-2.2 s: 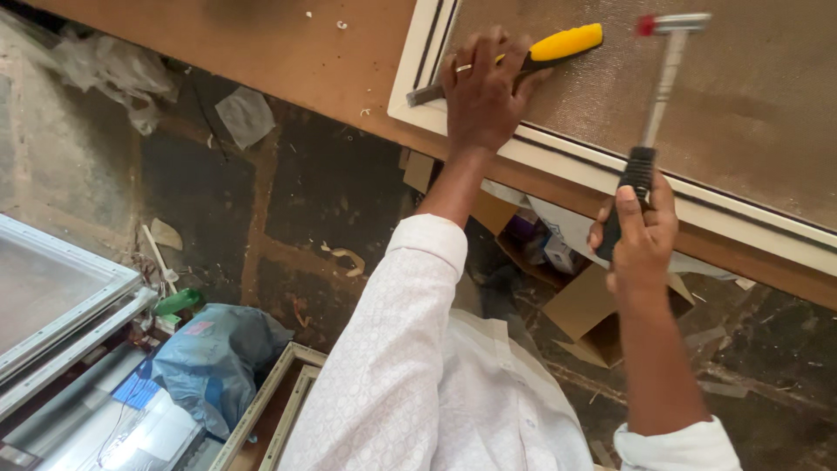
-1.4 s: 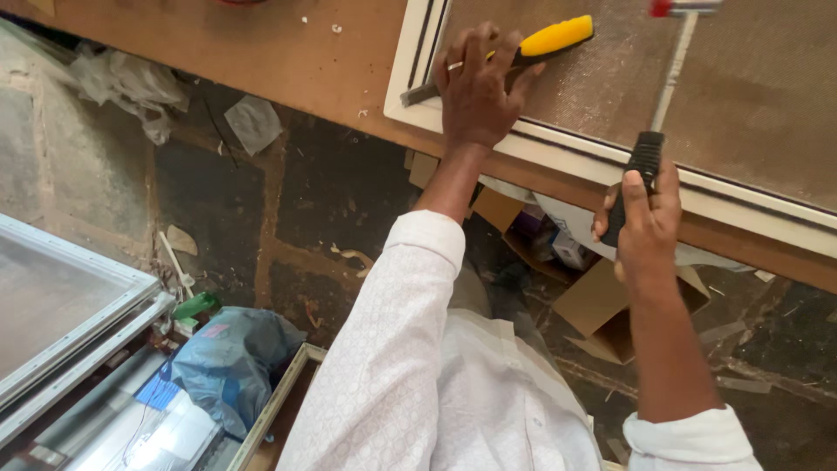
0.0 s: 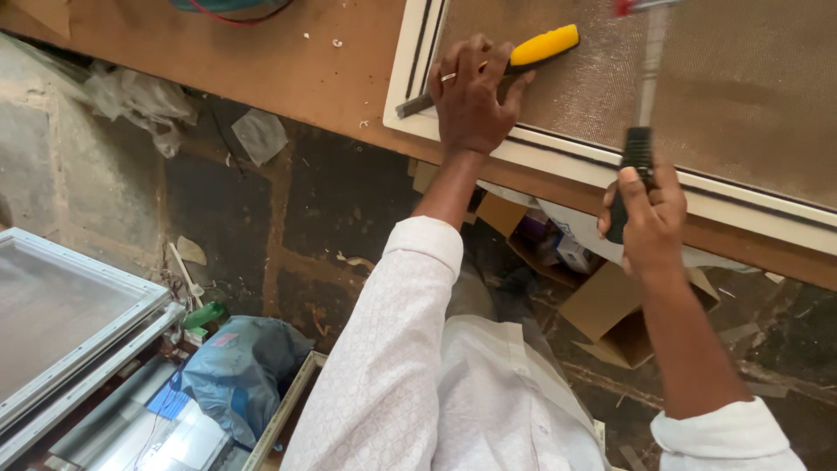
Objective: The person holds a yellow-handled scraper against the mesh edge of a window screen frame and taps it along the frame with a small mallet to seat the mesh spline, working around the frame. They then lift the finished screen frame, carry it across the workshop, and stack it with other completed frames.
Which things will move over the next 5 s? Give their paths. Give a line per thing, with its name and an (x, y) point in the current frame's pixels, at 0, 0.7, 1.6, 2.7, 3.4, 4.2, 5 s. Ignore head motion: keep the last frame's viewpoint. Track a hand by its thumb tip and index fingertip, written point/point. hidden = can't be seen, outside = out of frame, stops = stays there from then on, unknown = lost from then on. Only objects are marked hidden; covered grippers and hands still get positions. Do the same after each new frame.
small red-tipped mallet with black grip: (640, 124) (629, 134) (643, 141) (642, 146) (641, 141) (614, 148) (630, 141)
right hand: (621, 173)/(623, 152) (621, 178)/(620, 159) (621, 189)/(630, 158) (614, 195)/(619, 167) (621, 191)/(625, 164) (619, 192)/(623, 166) (608, 193)/(621, 162)

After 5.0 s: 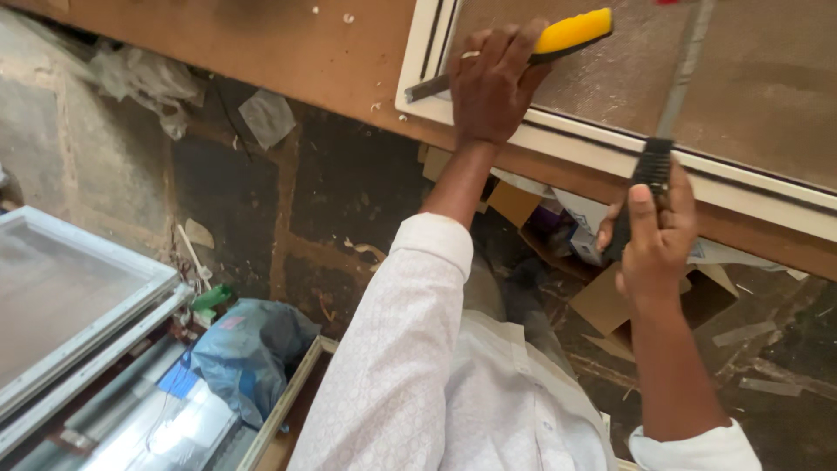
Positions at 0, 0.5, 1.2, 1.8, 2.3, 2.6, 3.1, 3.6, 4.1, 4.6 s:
yellow-handled scraper: (514, 55) (517, 55) (508, 55) (491, 49) (300, 40) (324, 80) (412, 60) (400, 92) (405, 249) (581, 283)
small red-tipped mallet with black grip: (664, 128) (664, 131) (646, 135) (670, 250) (648, 313) (636, 348) (649, 328) (785, 303) outside outside
white window screen frame with mesh: (654, 75) (654, 75) (654, 75) (654, 75) (654, 75) (654, 75) outside outside outside outside
left hand: (552, 64)/(541, 22) (556, 62)/(545, 18) (545, 60)/(532, 20) (518, 43)/(496, 16) (334, 35)/(321, 23) (355, 66)/(341, 68) (454, 72)/(424, 59) (437, 111)/(421, 111) (441, 260)/(429, 259) (598, 305)/(583, 294)
right hand: (637, 185)/(652, 151) (644, 186)/(657, 150) (635, 186)/(648, 150) (634, 254)/(648, 259) unknown

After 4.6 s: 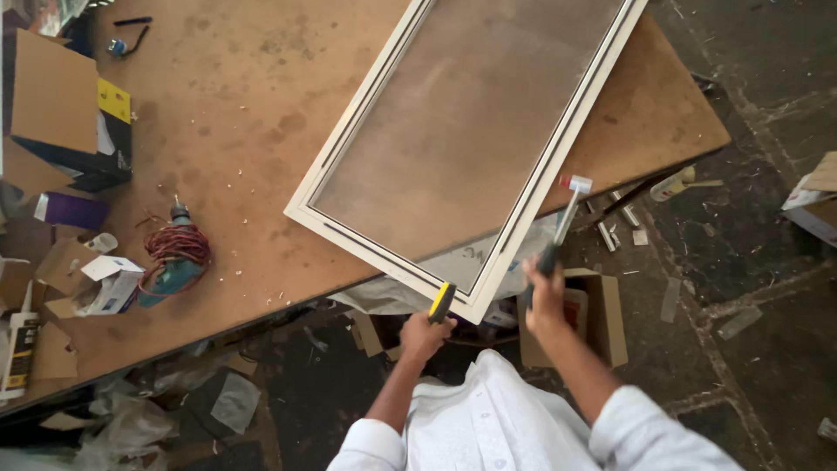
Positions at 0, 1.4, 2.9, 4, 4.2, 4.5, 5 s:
yellow-handled scraper: (435, 318) (366, 210) (367, 215) stops
small red-tipped mallet with black grip: (558, 242) (578, 373) (436, 259) (428, 260) (425, 260) (422, 259) (404, 263)
white window screen frame with mesh: (477, 111) (358, 159) stops
left hand: (453, 322)/(446, 325) (382, 214)/(387, 195) (380, 221)/(379, 200) (381, 225)/(378, 204) stops
right hand: (523, 259)/(536, 248) (544, 365)/(558, 371) (428, 282)/(428, 279) (419, 284)/(427, 279) (421, 282)/(431, 274) (412, 283)/(419, 276) (400, 287)/(409, 276)

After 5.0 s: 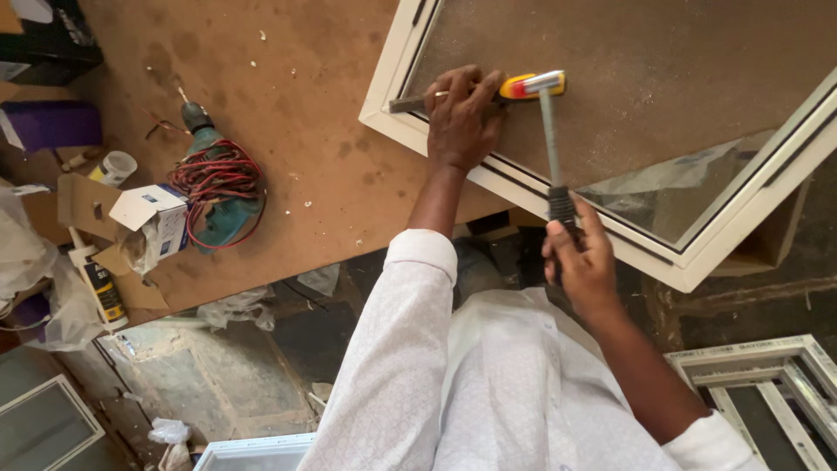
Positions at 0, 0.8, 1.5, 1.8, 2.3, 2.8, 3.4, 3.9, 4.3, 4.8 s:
small red-tipped mallet with black grip: (557, 181) (585, 179) (581, 178) (575, 179) (598, 175) (607, 177) (579, 179) (582, 184) (626, 187) (589, 211)
left hand: (502, 111)/(500, 74) (501, 111)/(498, 73) (496, 113)/(494, 75) (496, 111)/(492, 72) (514, 106)/(506, 70) (514, 105)/(504, 70) (509, 104)/(500, 68) (506, 100)/(498, 64) (510, 99)/(504, 57) (510, 109)/(510, 69)
right hand: (556, 225)/(562, 199) (568, 224)/(584, 196) (574, 219)/(594, 189) (556, 222)/(571, 193) (579, 216)/(601, 187) (576, 221)/(599, 191) (564, 227)/(586, 193) (563, 231)/(588, 194) (596, 227)/(623, 195) (569, 256)/(596, 219)

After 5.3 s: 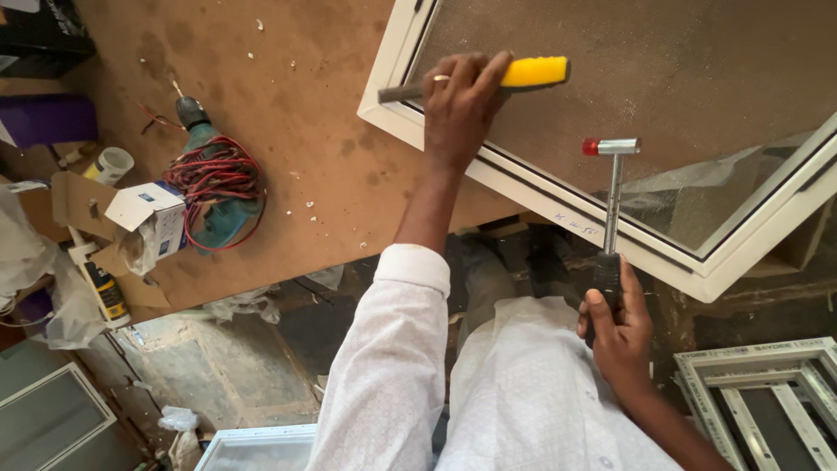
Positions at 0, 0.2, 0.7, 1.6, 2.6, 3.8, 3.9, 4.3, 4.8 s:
yellow-handled scraper: (477, 81) (479, 84) (477, 83) (475, 79) (473, 78) (464, 75) stops
small red-tipped mallet with black grip: (609, 247) (609, 246) (632, 216) (619, 175) (609, 159) (584, 171) (620, 164) (581, 167) (577, 166)
left hand: (509, 87)/(510, 53) (510, 89)/(506, 49) (518, 97)/(503, 52) (523, 94)/(497, 54) (522, 91)/(496, 56) (513, 86)/(487, 52) (512, 89)/(487, 55) (508, 88)/(483, 55) (515, 88)/(502, 44)
right hand: (592, 296)/(619, 255) (592, 295)/(618, 254) (607, 267)/(633, 226) (604, 221)/(620, 183) (592, 207)/(613, 168) (575, 217)/(590, 178) (591, 209)/(610, 171) (572, 214)/(589, 174) (571, 211)/(587, 171)

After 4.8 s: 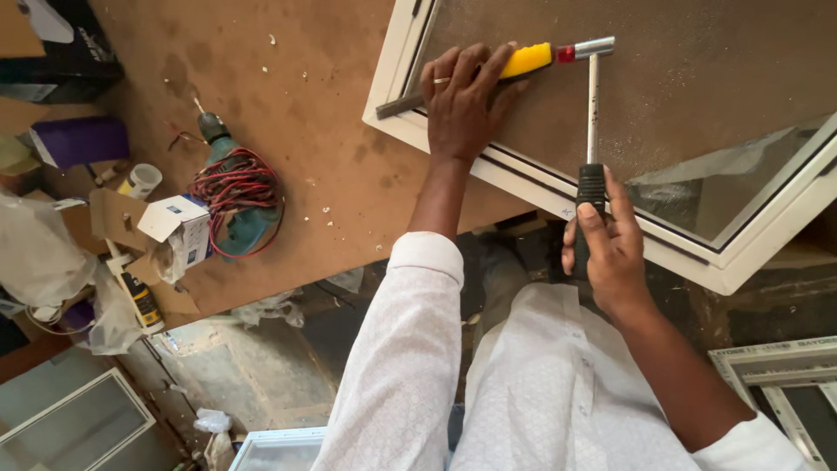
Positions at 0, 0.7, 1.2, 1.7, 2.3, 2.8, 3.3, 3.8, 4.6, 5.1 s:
yellow-handled scraper: (468, 81) (466, 83) (464, 85) (462, 90) (456, 92) (438, 95) (473, 95) (352, 101) (265, 101) (265, 101)
small red-tipped mallet with black grip: (591, 161) (618, 155) (604, 158) (593, 169) (580, 174) (564, 183) (633, 214) (497, 233) (341, 133) (341, 133)
white window screen frame with mesh: (651, 56) (651, 56) (651, 56) (651, 56) (651, 56) (651, 56) (651, 56) (651, 56) outside outside
left hand: (524, 85)/(509, 42) (519, 87)/(504, 50) (517, 91)/(502, 54) (513, 97)/(498, 62) (507, 101)/(491, 64) (493, 98)/(480, 60) (523, 89)/(522, 47) (363, 85)/(352, 77) (397, 90)/(385, 92) (382, 101)/(396, 94)
right hand: (586, 207)/(601, 166) (603, 202)/(627, 162) (600, 207)/(622, 167) (592, 218)/(615, 178) (572, 222)/(595, 180) (561, 232)/(578, 190) (603, 270)/(644, 224) (505, 288)/(519, 244) (751, 252)/(713, 240) outside

